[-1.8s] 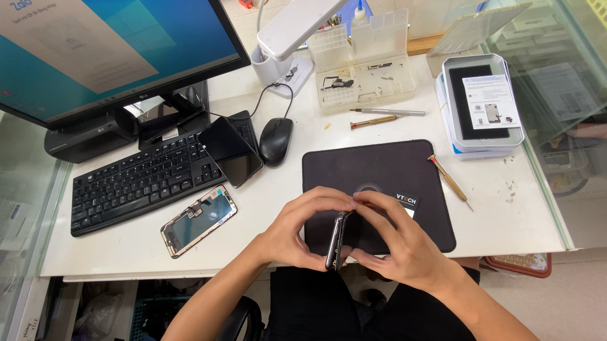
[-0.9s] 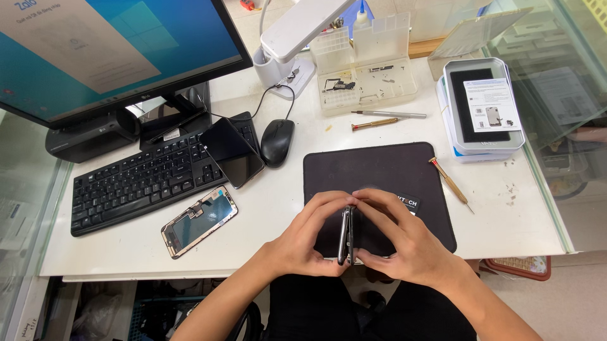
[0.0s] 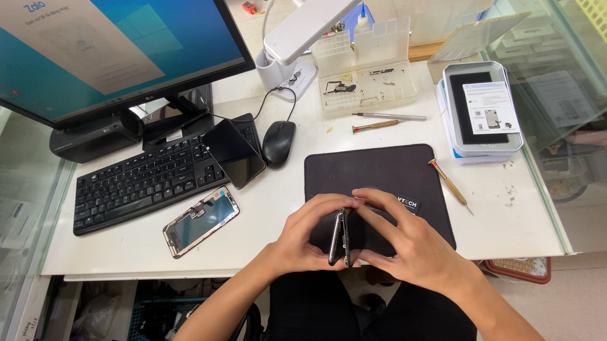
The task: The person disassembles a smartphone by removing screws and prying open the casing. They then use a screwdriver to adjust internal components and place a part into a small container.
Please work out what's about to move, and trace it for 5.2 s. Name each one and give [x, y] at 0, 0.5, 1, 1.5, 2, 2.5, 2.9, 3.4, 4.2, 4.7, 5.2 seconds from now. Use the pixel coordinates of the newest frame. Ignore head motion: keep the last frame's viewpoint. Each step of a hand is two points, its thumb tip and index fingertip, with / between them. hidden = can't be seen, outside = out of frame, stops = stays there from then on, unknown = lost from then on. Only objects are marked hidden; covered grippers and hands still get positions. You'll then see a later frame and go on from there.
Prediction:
black smartphone: [340, 237] [355, 253] [357, 256] [357, 254] [359, 257] [356, 262] [352, 257] [348, 248] [356, 249] stops
left hand: [353, 263]/[351, 202] [358, 273]/[363, 217] [360, 277]/[365, 218] [360, 273]/[357, 217] [359, 279]/[362, 219] [352, 283]/[363, 228] [357, 279]/[359, 224] [352, 270]/[357, 211] [358, 276]/[361, 211] stops
right hand: [354, 261]/[352, 206] [366, 233]/[344, 202] [367, 240]/[341, 212] [371, 232]/[332, 217] [369, 225]/[328, 220] [366, 225]/[324, 208] [363, 210]/[328, 195] [360, 289]/[352, 213] [357, 274]/[366, 220] [357, 275]/[364, 220] [354, 277]/[361, 224]

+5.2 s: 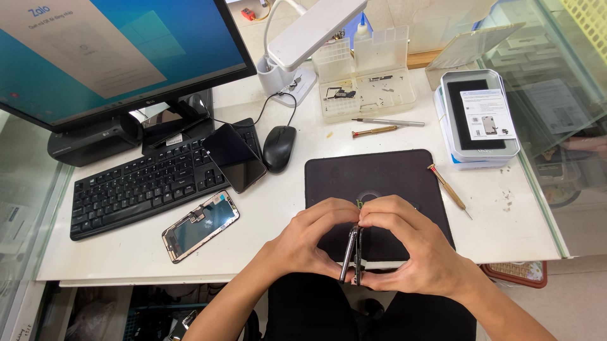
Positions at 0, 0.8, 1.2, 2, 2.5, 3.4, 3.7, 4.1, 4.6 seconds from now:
black smartphone: [352, 254] [350, 250] [350, 247] [332, 213] [349, 215] [353, 219] [354, 219] [358, 223] [352, 222]
small black and grey VTECH pad: hidden hidden hidden hidden hidden [403, 209] [418, 215] [428, 199] [428, 199]
left hand: [356, 279]/[359, 217] [357, 276]/[355, 216] [356, 273]/[351, 213] [333, 225]/[336, 182] [343, 238]/[324, 170] [339, 246]/[335, 197] [338, 246]/[336, 195] [340, 247]/[338, 196] [326, 258]/[317, 184]
right hand: [354, 279]/[361, 226] [356, 276]/[357, 218] [354, 278]/[356, 221] [343, 238]/[350, 173] [356, 250]/[348, 180] [403, 225]/[394, 191] [413, 227]/[407, 199] [380, 248]/[372, 207] [381, 211]/[371, 193]

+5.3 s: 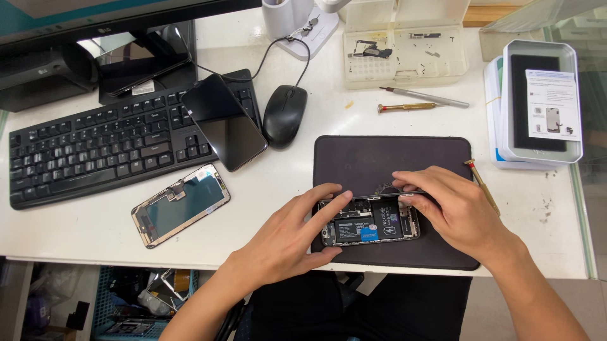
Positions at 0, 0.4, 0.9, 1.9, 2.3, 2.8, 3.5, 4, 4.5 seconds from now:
black smartphone: [370, 220] [379, 218] [385, 213] [384, 215] [379, 214] stops
gold screwdriver with red cap: [484, 188] [484, 188] [493, 190] [505, 216] [412, 206] [411, 204] [397, 209] [401, 208] [414, 214]
left hand: [336, 254]/[347, 191] [359, 250]/[370, 200] [356, 243]/[364, 194] [358, 247]/[365, 193] [360, 249]/[364, 190] [360, 250]/[365, 190] [360, 252]/[365, 190] [360, 250]/[364, 191] [364, 254]/[367, 197]
right hand: [404, 198]/[397, 173] [411, 194]/[409, 164] [494, 164]/[493, 149] [503, 225]/[529, 209] [403, 210]/[428, 172] [403, 207]/[420, 177] [385, 217]/[388, 197] [385, 207]/[397, 182] [397, 212]/[427, 180]

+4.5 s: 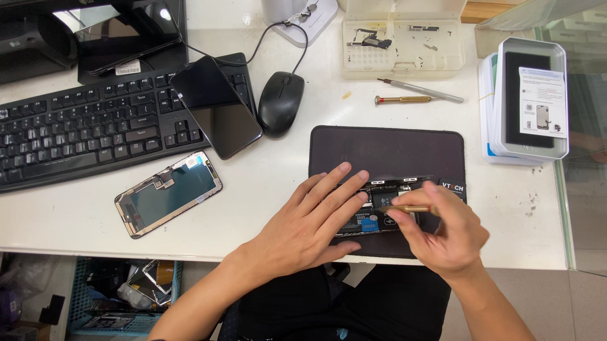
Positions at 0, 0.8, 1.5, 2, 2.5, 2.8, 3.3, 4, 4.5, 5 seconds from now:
gold screwdriver with red cap: [408, 208] [412, 206] [392, 199] [379, 203] [380, 202] [386, 204] [405, 203] [398, 206] [381, 205] [374, 207]
left hand: [356, 250]/[363, 192] [356, 224]/[343, 217] [348, 220]/[342, 214] [349, 219]/[342, 214] [348, 219]/[341, 213] [350, 221]/[342, 214] [352, 224]/[342, 214] [342, 218]/[333, 223] stops
right hand: [391, 207]/[425, 176] [398, 205]/[438, 173] [376, 198]/[399, 172] [376, 203]/[373, 182] [383, 202]/[378, 177] [373, 204]/[390, 181] [399, 201]/[437, 163] [391, 206]/[427, 175] [368, 203]/[387, 178] [359, 205]/[376, 186]

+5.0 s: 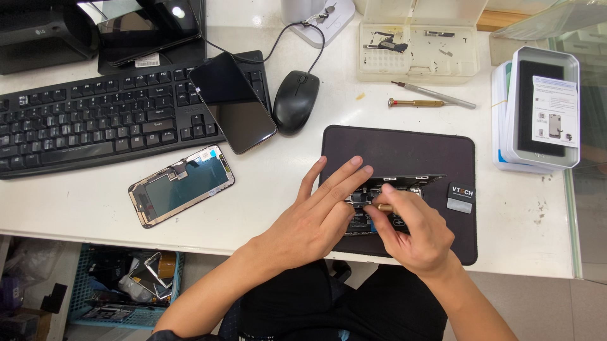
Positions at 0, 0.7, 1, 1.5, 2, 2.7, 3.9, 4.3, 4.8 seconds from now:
gold screwdriver with red cap: [384, 207] [377, 209] [377, 207] [422, 197] [400, 203] [392, 202] hidden [360, 211] [368, 205]
right hand: [368, 204]/[388, 185] [371, 211]/[375, 188] [366, 212]/[378, 188] [420, 197]/[453, 162] [400, 202]/[424, 165] [389, 200]/[412, 172] [351, 203]/[359, 186] [362, 211]/[357, 191] [355, 205]/[362, 187]

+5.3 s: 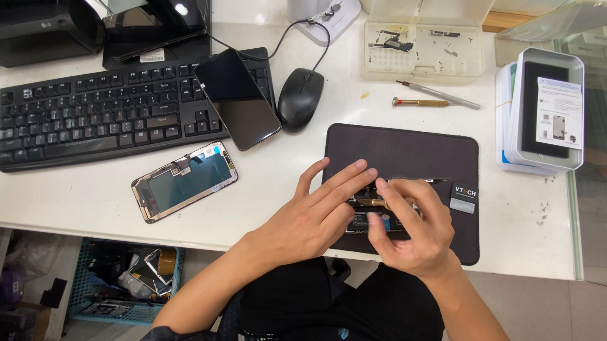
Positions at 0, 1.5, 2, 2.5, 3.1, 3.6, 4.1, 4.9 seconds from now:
black smartphone: [376, 207] [378, 207] [388, 205] [396, 207] [395, 204] [391, 206] stops
gold screwdriver with red cap: [376, 203] [406, 199] [376, 201] [377, 198] hidden hidden [368, 201] [372, 203]
left hand: [349, 219]/[341, 219] [355, 220]/[344, 217] [352, 216]/[347, 216] [351, 217]/[349, 216] [351, 217]/[351, 210] [347, 216]/[347, 215] stops
right hand: [372, 209]/[381, 181] [398, 200]/[435, 163] [367, 202]/[389, 175] [363, 204]/[386, 173] [358, 204]/[366, 184] [365, 207]/[363, 187] [358, 201]/[371, 178] [361, 203]/[379, 177]

